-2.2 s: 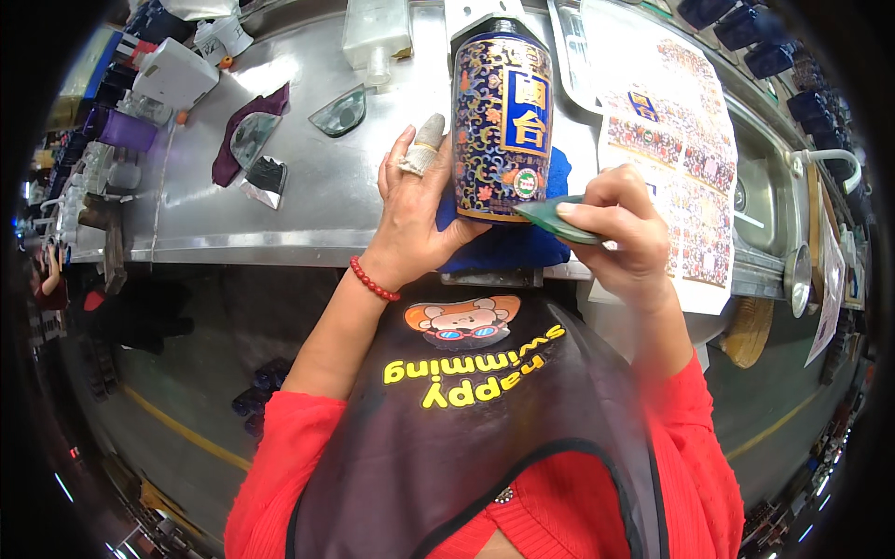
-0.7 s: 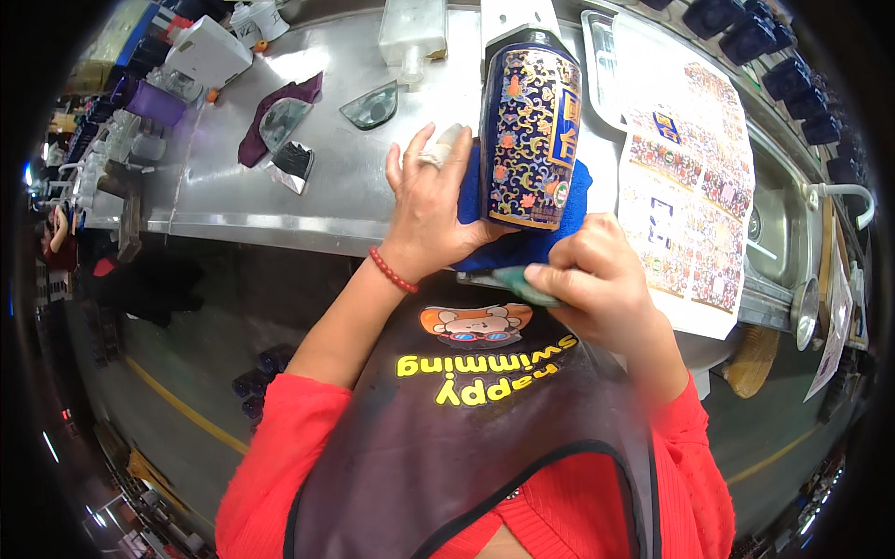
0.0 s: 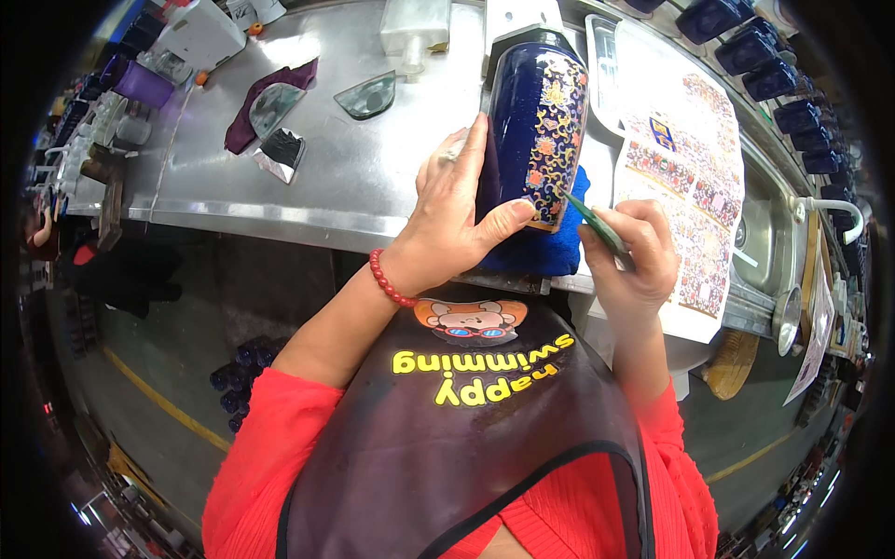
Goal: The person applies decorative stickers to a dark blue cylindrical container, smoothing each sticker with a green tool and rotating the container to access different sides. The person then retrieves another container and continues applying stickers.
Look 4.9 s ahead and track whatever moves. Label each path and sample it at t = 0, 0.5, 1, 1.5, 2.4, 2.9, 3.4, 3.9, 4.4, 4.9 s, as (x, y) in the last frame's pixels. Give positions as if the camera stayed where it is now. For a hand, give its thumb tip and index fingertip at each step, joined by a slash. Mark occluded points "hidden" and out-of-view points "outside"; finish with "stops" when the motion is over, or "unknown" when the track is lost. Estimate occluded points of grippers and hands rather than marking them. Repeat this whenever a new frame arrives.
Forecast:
dark blue cylindrical bottle: (533, 133) (534, 136) (521, 141) (501, 154) (488, 147) (524, 146) (547, 129) (538, 133) (536, 118) (536, 118)
green scraper: (598, 229) (586, 197) hidden hidden hidden hidden hidden hidden hidden (776, 200)
ornate floral decal: (710, 106) (710, 106) (710, 106) (709, 113) (765, 140) (749, 218) (773, 179) (733, 132) hidden hidden
left hand: (532, 216)/(476, 117) (514, 240)/(479, 127) (501, 233)/(487, 136) (481, 241)/(459, 147) (471, 239)/(431, 142) (499, 232)/(471, 132) (552, 224)/(513, 119) (532, 230)/(490, 127) (614, 215)/(630, 91) (621, 255)/(606, 226)
right hand: (578, 230)/(594, 206) (573, 191)/(578, 165) (721, 138)/(717, 121) (709, 103)/(723, 111) (780, 158)/(777, 168) (765, 237)/(772, 240) (807, 163)/(812, 166) (764, 101)/(774, 106) (716, 182)/(752, 186) (717, 253)/(746, 252)

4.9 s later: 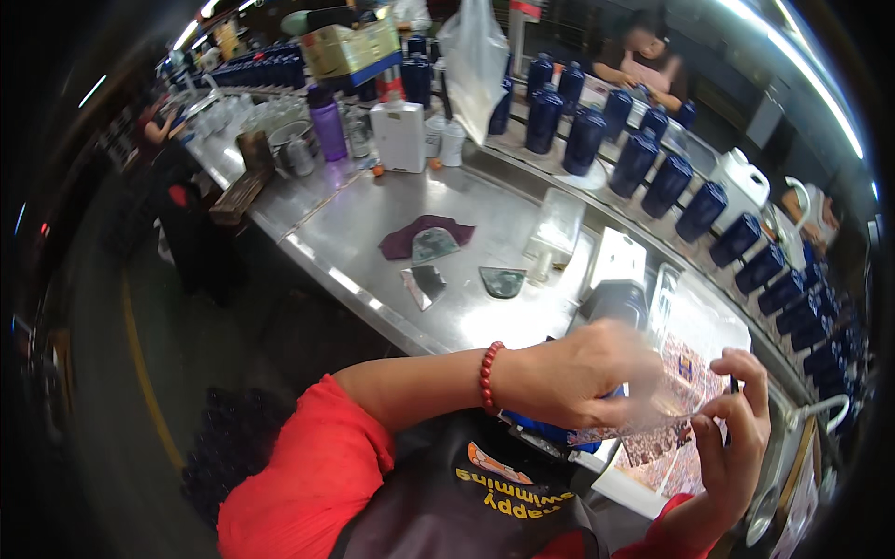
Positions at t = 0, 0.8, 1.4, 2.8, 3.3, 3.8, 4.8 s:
dark blue cylindrical bottle: (613, 310) (613, 310) (613, 310) (613, 310) (613, 310) (613, 310) (611, 338)
green scraper: (733, 386) hidden hidden hidden (708, 397) hidden hidden
ornate floral decal: (650, 436) (617, 378) (606, 364) (592, 353) (631, 373) (594, 370) (598, 350)
left hand: (634, 413)/(629, 397) (646, 329)/(640, 318) (608, 297)/(602, 302) (607, 299)/(594, 301) (626, 344)/(613, 331) (621, 316)/(607, 308) (598, 354)/(606, 299)
right hand: (691, 420)/(711, 420) (704, 336)/(707, 343) (664, 316)/(666, 309) (650, 332)/(657, 338) (683, 380)/(689, 385) (666, 344)/(671, 350) (606, 365)/(636, 323)

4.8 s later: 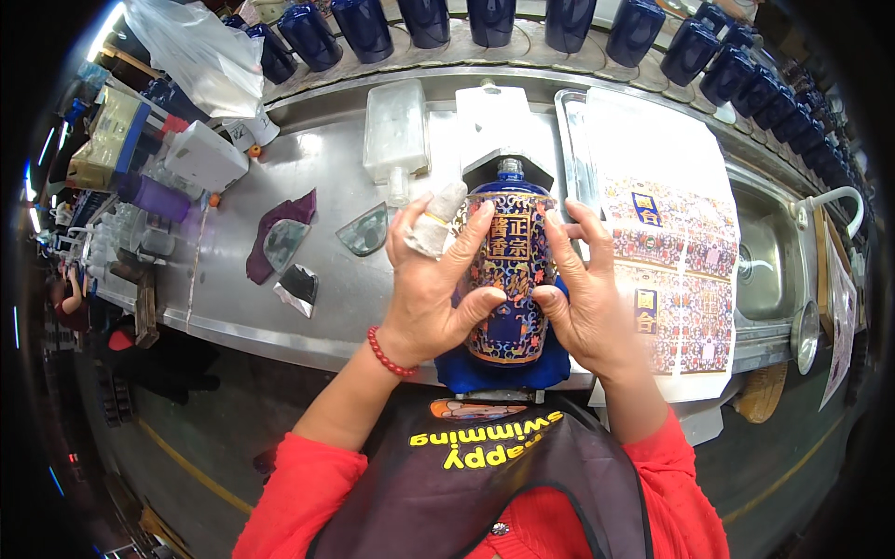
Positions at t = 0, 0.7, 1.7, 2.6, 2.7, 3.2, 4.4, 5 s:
green scraper: hidden hidden hidden (563, 273) (564, 274) (567, 275) (572, 312) hidden
ornate floral decal: (508, 275) (509, 274) (507, 274) (509, 274) (509, 275) (511, 273) (532, 266) (536, 265)
left hand: (505, 291)/(484, 207) (505, 308)/(479, 210) (504, 335)/(474, 213) (510, 324)/(472, 210) (511, 326)/(473, 210) (507, 341)/(465, 216) (525, 356)/(463, 264) (515, 359)/(460, 275)
right hand: (529, 289)/(542, 219) (529, 298)/(546, 214) (526, 327)/(546, 221) (528, 305)/(552, 203) (528, 306)/(553, 203) (534, 318)/(556, 208) (544, 341)/(569, 235) (549, 344)/(573, 236)

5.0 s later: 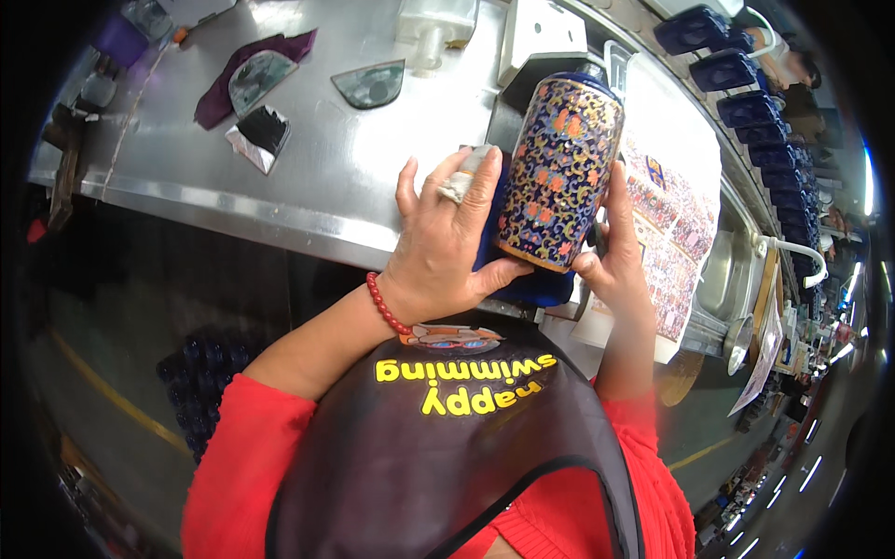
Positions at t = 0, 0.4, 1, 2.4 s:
ornate floral decal: (578, 179) (579, 174) (578, 170) (555, 177)
left hand: (523, 271)/(497, 160) (509, 315)/(507, 244) (509, 314)/(512, 251) (514, 215)/(504, 113)
right hand: (570, 264)/(605, 167) (573, 259)/(612, 162) (577, 257)/(611, 162) (552, 235)/(602, 150)

